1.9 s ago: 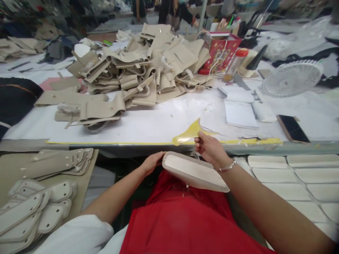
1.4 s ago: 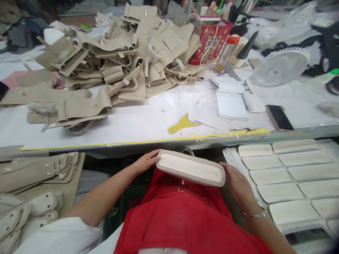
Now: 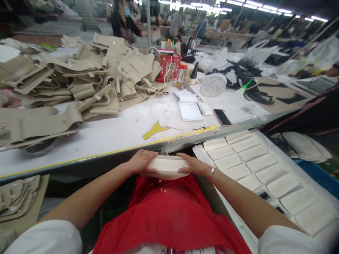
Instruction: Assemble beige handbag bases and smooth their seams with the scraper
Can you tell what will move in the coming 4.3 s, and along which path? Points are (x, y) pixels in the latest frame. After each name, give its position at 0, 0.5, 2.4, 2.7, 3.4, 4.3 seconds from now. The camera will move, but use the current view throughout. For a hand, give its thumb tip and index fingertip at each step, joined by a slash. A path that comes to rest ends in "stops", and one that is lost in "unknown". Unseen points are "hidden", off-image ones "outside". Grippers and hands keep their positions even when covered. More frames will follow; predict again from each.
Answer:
beige handbag body: (167, 167) (165, 167) hidden hidden (157, 174) (162, 170)
beige studded base panel: hidden hidden outside outside hidden (161, 161)
left hand: (156, 172)/(157, 154) (160, 176)/(162, 156) outside outside unknown
right hand: (180, 172)/(177, 155) (174, 179)/(171, 156) unknown

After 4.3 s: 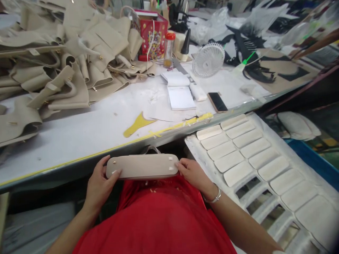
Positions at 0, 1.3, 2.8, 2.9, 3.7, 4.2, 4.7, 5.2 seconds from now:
beige handbag body: (143, 179) (149, 180) (143, 177) (142, 177) (143, 178) (144, 178) (144, 178) (132, 180)
left hand: (120, 169)/(110, 157) (173, 175)/(174, 157) (110, 165)/(109, 171) (110, 165)/(108, 172) (115, 167)/(110, 174) (116, 166)/(111, 173) (115, 166)/(110, 173) (111, 166)/(108, 173)
right hand: (177, 164)/(181, 173) (178, 164)/(182, 172) (171, 165)/(180, 173) (171, 165)/(179, 173) (175, 164)/(180, 172) (176, 164)/(181, 171) (175, 164)/(181, 171) (142, 177)/(137, 157)

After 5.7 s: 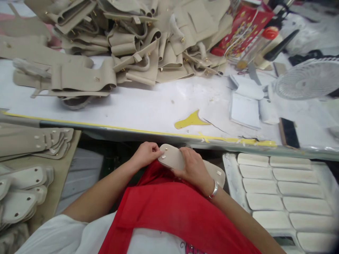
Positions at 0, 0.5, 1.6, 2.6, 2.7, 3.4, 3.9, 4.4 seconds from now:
beige handbag body: (179, 176) (186, 178) (188, 176) (187, 174) (187, 174) (182, 177) (197, 184) (190, 181)
beige studded base panel: (191, 166) (193, 166) (191, 166) (193, 164) (194, 165) (187, 164) (198, 171) (196, 171)
left hand: (163, 153)/(158, 156) (162, 153)/(157, 156) (160, 153)/(156, 155) (160, 152)/(154, 153) (160, 152)/(155, 153) (164, 153)/(157, 153) (200, 180)/(203, 157) (196, 169)/(196, 159)
right hand: (174, 169)/(178, 152) (162, 163)/(168, 147) (160, 160)/(165, 145) (160, 163)/(167, 144) (162, 163)/(168, 145) (189, 180)/(186, 166) (227, 185)/(222, 174) (209, 173)/(207, 167)

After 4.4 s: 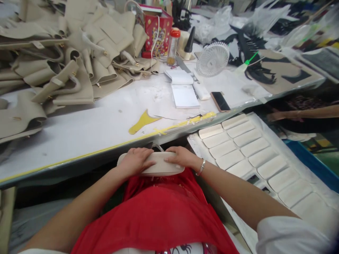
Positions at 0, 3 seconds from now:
beige handbag body: (154, 176) (160, 155)
beige studded base panel: (156, 164) (142, 138)
left hand: (154, 162)/(154, 153) (151, 154)/(139, 119)
right hand: (165, 160)/(165, 155) (172, 168)/(172, 168)

